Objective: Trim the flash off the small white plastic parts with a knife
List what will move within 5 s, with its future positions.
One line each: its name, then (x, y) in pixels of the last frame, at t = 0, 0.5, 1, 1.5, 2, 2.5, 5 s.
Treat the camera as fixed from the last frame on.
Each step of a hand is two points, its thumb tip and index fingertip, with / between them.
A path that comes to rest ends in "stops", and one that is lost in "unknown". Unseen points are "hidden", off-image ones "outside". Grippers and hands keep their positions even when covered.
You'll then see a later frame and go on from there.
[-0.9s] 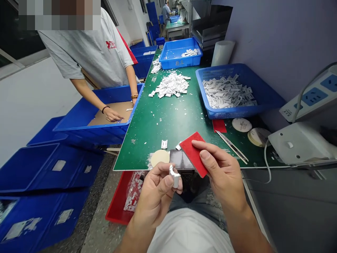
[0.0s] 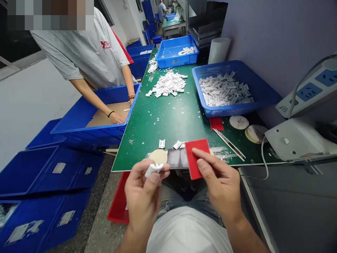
red sanding pad: (199, 158) (202, 154) (229, 150) (216, 161) (197, 156) (175, 166) (183, 162)
small white plastic part: (154, 169) (189, 183) hidden hidden hidden hidden hidden
small white plastic part: (177, 145) (177, 145) (178, 146) (180, 146) (170, 159) (168, 171) hidden
left hand: (158, 173)/(146, 166) (182, 185)/(184, 181) (193, 123)/(195, 114) (182, 145)/(182, 144) (167, 157)/(173, 154) (170, 163)/(169, 168) unknown
right hand: (198, 162)/(194, 151) (205, 161)/(198, 151) (227, 158)/(222, 159) (226, 149)/(209, 143) (199, 153)/(194, 150) (185, 162)/(174, 154) (185, 164)/(180, 154)

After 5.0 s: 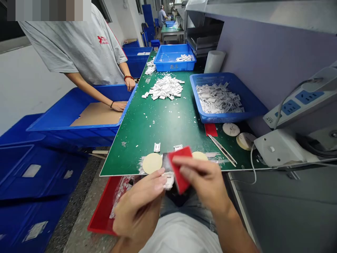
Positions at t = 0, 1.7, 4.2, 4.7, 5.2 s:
red sanding pad: (182, 169) (204, 155) (184, 140) (164, 190) (185, 152)
small white plastic part: (178, 148) (178, 148) (154, 177) (156, 174) (158, 172)
right hand: (184, 170)/(179, 160) (200, 161)/(194, 151) (182, 152)/(177, 143) (172, 167)/(165, 157) (188, 161)/(183, 151)

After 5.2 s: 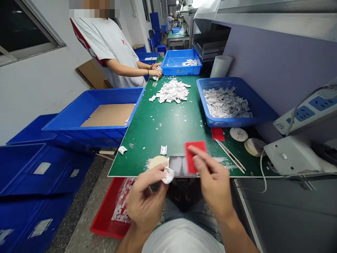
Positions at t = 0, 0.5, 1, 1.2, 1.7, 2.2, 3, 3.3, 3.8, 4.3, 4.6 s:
red sanding pad: (196, 156) (200, 175) (199, 212) (207, 156) (194, 177) (198, 183) (215, 151) (209, 148) (208, 169) (195, 169) (183, 170)
small white plastic part: (168, 175) (171, 181) (179, 192) (178, 193) (180, 185) (186, 185) (218, 151) hidden hidden hidden hidden
small white plastic part: (164, 150) (164, 150) (164, 150) (164, 150) (164, 150) (164, 150) (164, 150) (164, 150) (159, 147) (154, 145) (147, 159)
left hand: (165, 181)/(156, 180) (168, 178)/(166, 171) (178, 187)/(178, 184) (175, 187)/(175, 186) (179, 184)/(178, 179) (180, 189)/(181, 182) (131, 157)/(128, 142) (132, 154)/(132, 149) (203, 120)/(203, 108) (158, 143)/(161, 139) (148, 157)/(148, 148)
right hand: (198, 165)/(194, 155) (206, 175)/(199, 167) (199, 173)/(193, 159) (204, 157)/(200, 146) (188, 197)/(185, 185) (195, 184)/(192, 193) (223, 149)/(215, 156) (217, 145)/(208, 144) (212, 168)/(207, 166) (199, 168)/(194, 167) (185, 170)/(182, 168)

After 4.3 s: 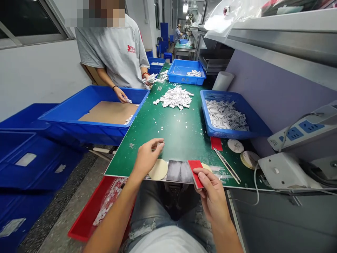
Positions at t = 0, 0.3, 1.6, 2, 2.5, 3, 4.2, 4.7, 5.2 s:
red sanding pad: (196, 174) (185, 173) (172, 187) (199, 167) (194, 159) (198, 164) hidden hidden (195, 182)
small white plastic part: (157, 145) (151, 159) hidden (163, 179) (164, 187) (165, 196) (171, 195) (170, 193) (170, 198)
left hand: (161, 145)/(163, 141) (151, 157)/(151, 148) (162, 185)/(132, 176) (165, 181)/(154, 177) unknown
right hand: (200, 172)/(195, 171) (187, 173)/(183, 171) (178, 177)/(172, 167) (208, 169)/(202, 162) (196, 176)/(186, 161) (195, 169)/(190, 154) unknown

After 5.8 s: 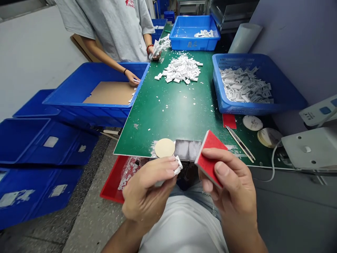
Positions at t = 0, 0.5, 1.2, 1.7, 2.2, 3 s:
red sanding pad: (212, 159) (225, 144) (217, 157) (220, 139) (220, 165) (218, 137)
small white plastic part: hidden hidden (176, 171) (164, 173) (179, 167) (175, 174)
right hand: (215, 165)/(202, 154) (214, 144)/(214, 131) (213, 163)/(203, 152) (218, 141)/(214, 129) (231, 161)/(213, 143) (215, 154)/(208, 133)

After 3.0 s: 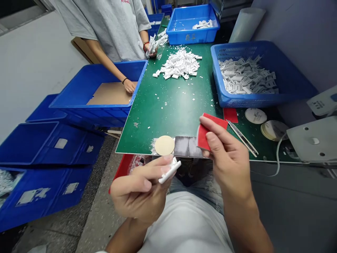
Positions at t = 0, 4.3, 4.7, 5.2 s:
red sanding pad: (212, 132) hidden hidden (223, 116)
pile of white plastic parts: (180, 64) (168, 108) (164, 108) (165, 106)
slim metal knife: (243, 138) hidden hidden (231, 126)
left hand: (176, 177)/(150, 191) (162, 79)/(161, 75) (164, 66)/(164, 62) (153, 89)/(157, 88)
right hand: (209, 150)/(201, 128) (170, 86)/(171, 82) (170, 88)/(171, 82) (230, 130)/(228, 125)

